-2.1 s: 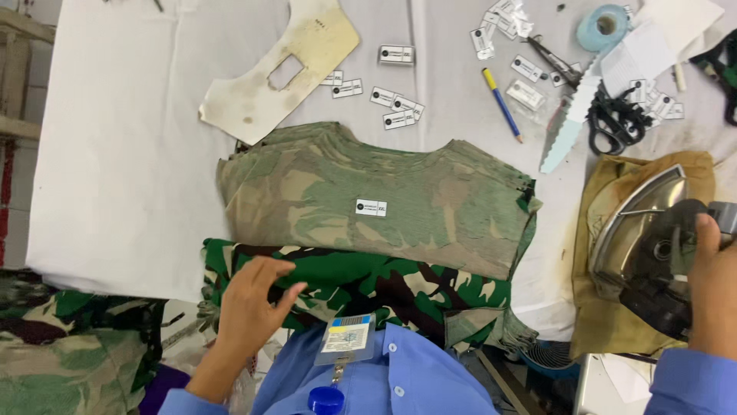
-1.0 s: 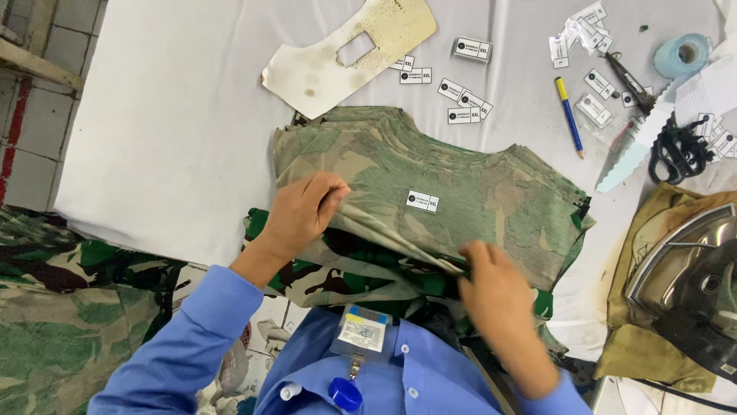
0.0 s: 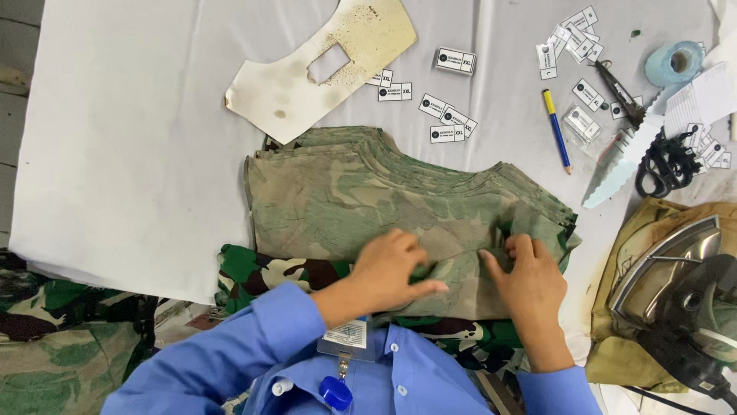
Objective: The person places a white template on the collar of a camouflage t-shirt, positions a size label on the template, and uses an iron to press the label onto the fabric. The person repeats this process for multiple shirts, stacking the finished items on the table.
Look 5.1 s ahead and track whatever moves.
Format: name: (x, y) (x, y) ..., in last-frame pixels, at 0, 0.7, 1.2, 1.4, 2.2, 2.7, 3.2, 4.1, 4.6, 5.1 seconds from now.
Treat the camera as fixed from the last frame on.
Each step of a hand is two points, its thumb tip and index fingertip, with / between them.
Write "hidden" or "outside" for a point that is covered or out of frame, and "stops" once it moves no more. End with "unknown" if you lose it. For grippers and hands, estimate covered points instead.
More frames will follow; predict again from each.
white cardboard collar template: (328, 63) (328, 63) (328, 63) (326, 68) (405, 247) (408, 228) stops
steam iron: (684, 300) (684, 300) (684, 300) (684, 300) (684, 300) (684, 300) (684, 300) (684, 300) (684, 300) (619, 292)
white XXL size label: (447, 134) (447, 134) (447, 134) (447, 134) (447, 134) (447, 134) (447, 137) (474, 232) (411, 225) (409, 228)
left hand: (443, 288)/(422, 266) (377, 239)/(374, 180) (330, 169)/(305, 118) (241, 94)/(190, 88) (328, 214)/(327, 201) (364, 205)/(367, 182) (397, 243)/(390, 202) (402, 243)/(396, 207) (390, 247)/(395, 212) (368, 249)/(397, 219)
right hand: (480, 255)/(511, 249) (544, 232)/(547, 203) (464, 228)/(488, 194) (463, 227)/(488, 191) (519, 251)/(511, 239) (488, 237)/(494, 252) (467, 140)/(467, 125) (487, 235)/(485, 237) (449, 236)/(467, 218) unknown

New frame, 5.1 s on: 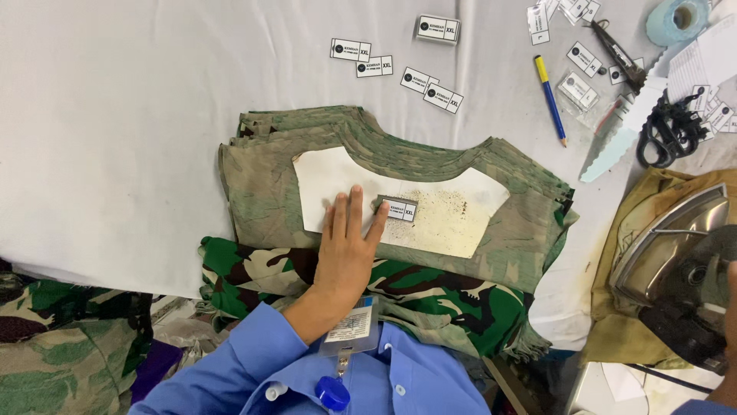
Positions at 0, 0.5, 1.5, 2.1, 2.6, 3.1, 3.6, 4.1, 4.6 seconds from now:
white cardboard collar template: (397, 209) (397, 209) (397, 209) (376, 204) (320, 22) stops
steam iron: (621, 270) (553, 264) (620, 295) (702, 283) stops
camouflage t-shirt: hidden hidden hidden hidden (376, 285) (373, 277) (396, 257) (397, 216) (399, 216)
left hand: (357, 235)/(384, 203) (361, 237)/(383, 206) (321, 184)/(293, 147) (260, 171)/(253, 169) (306, 279)/(285, 300) (293, 233)/(294, 229) (282, 246)/(254, 252) (293, 158)/(308, 152) (345, 230)/(333, 164)

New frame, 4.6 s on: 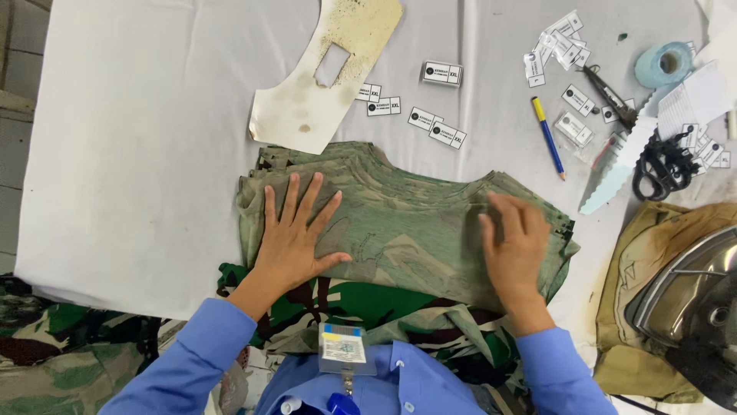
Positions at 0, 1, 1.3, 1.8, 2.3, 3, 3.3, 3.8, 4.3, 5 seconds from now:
white cardboard collar template: (333, 65) (389, 266) (392, 243) stops
white XXL size label: (447, 135) (447, 135) (447, 135) (447, 135) (446, 135) (385, 243) stops
left hand: (352, 256)/(342, 193) (318, 228)/(320, 216) (326, 201)/(323, 187) (381, 255)/(371, 220) (381, 257)/(372, 220) (377, 254)/(366, 220) (376, 254)/(366, 220) (375, 255)/(365, 221) (369, 262)/(374, 234) (367, 264)/(372, 235)
right hand: (488, 212)/(490, 198) (494, 255)/(491, 256) (471, 241)/(481, 252) (479, 240)/(494, 220) (464, 136)/(476, 123) (401, 245)/(414, 226) (458, 248)/(456, 226) (459, 247)/(455, 227) (411, 261)/(399, 244) (700, 295)/(698, 310)

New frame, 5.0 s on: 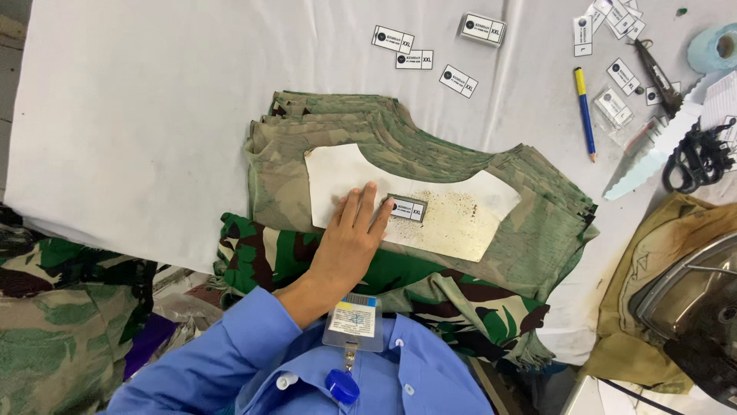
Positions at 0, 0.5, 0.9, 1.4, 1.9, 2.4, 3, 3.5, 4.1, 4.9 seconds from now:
white cardboard collar template: (407, 209) (407, 209) (407, 209) (407, 209) (408, 211) (409, 86) stops
steam iron: (700, 311) (665, 298) (497, 239) (496, 254) (685, 296) (696, 300) stops
camouflage t-shirt: hidden hidden hidden hidden hidden (398, 266) (406, 263) (424, 229) (427, 197) (422, 209)
left hand: (380, 231)/(389, 201) (370, 230)/(390, 201) (379, 228)/(388, 203) (335, 172)/(304, 137) (326, 162)/(326, 164) (354, 299)/(329, 262) (379, 255)/(378, 236) (316, 142)/(325, 142) (370, 219)/(376, 149) (320, 53)/(290, 41)
right hand: (713, 294)/(706, 309) (700, 292)/(715, 274) (463, 272)/(482, 235) (482, 281)/(494, 245) (713, 288)/(729, 312) (520, 280)/(521, 269) (565, 308)/(546, 293) (572, 222)/(564, 216) (529, 205)/(555, 172) (489, 213)/(510, 180)

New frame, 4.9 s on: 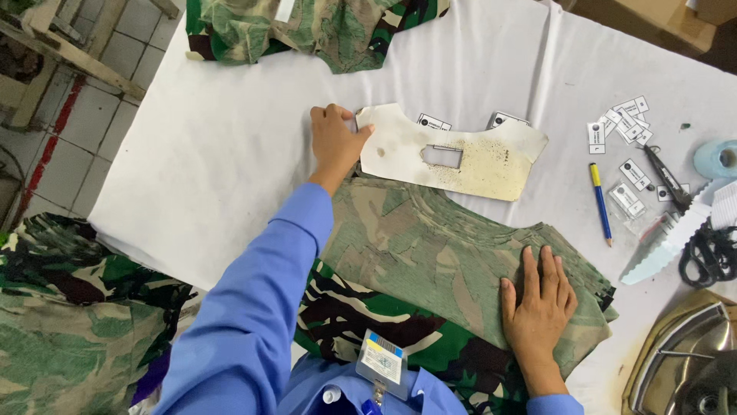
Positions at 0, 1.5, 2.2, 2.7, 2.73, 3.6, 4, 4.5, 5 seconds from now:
white cardboard collar template: (442, 157) (442, 267) stops
steam iron: (705, 371) (705, 371) (705, 371) (705, 371) (705, 371) (705, 371) (724, 397) (523, 317) (512, 311)
white XXL size label: (484, 163) (484, 163) (512, 279) (511, 285) (507, 290) (445, 268) stops
left hand: (371, 129)/(348, 118) (429, 280)/(431, 242) (433, 277)/(431, 240) (433, 281)/(434, 246) (433, 280)/(434, 246) (418, 289)/(431, 260) (417, 289)/(428, 258) (417, 289)/(429, 258) (403, 248)/(395, 218)
right hand: (506, 280)/(528, 252) (533, 252)/(550, 247) (517, 282)/(521, 286) (519, 294)/(522, 296) (511, 292)/(512, 293) (525, 306)/(530, 285) outside (504, 338)/(522, 304) (484, 328)/(504, 306)

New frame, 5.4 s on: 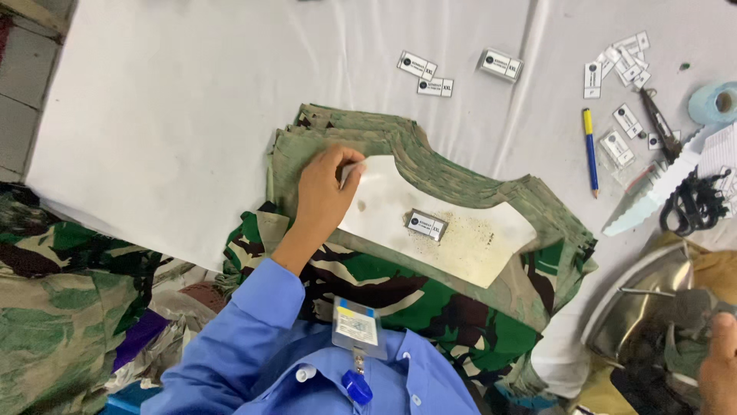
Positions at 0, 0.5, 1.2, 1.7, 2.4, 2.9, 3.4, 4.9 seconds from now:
white cardboard collar template: (427, 225) (255, 128) (244, 123) stops
steam iron: (662, 329) (677, 331) stops
left hand: (360, 166)/(360, 164) (147, 156)/(143, 152) outside outside outside unknown
right hand: (725, 313)/(712, 344) (510, 292)/(519, 277) (506, 309)/(506, 298) (507, 306)/(507, 295) (505, 308)/(505, 297) (507, 312)/(510, 302) outside outside

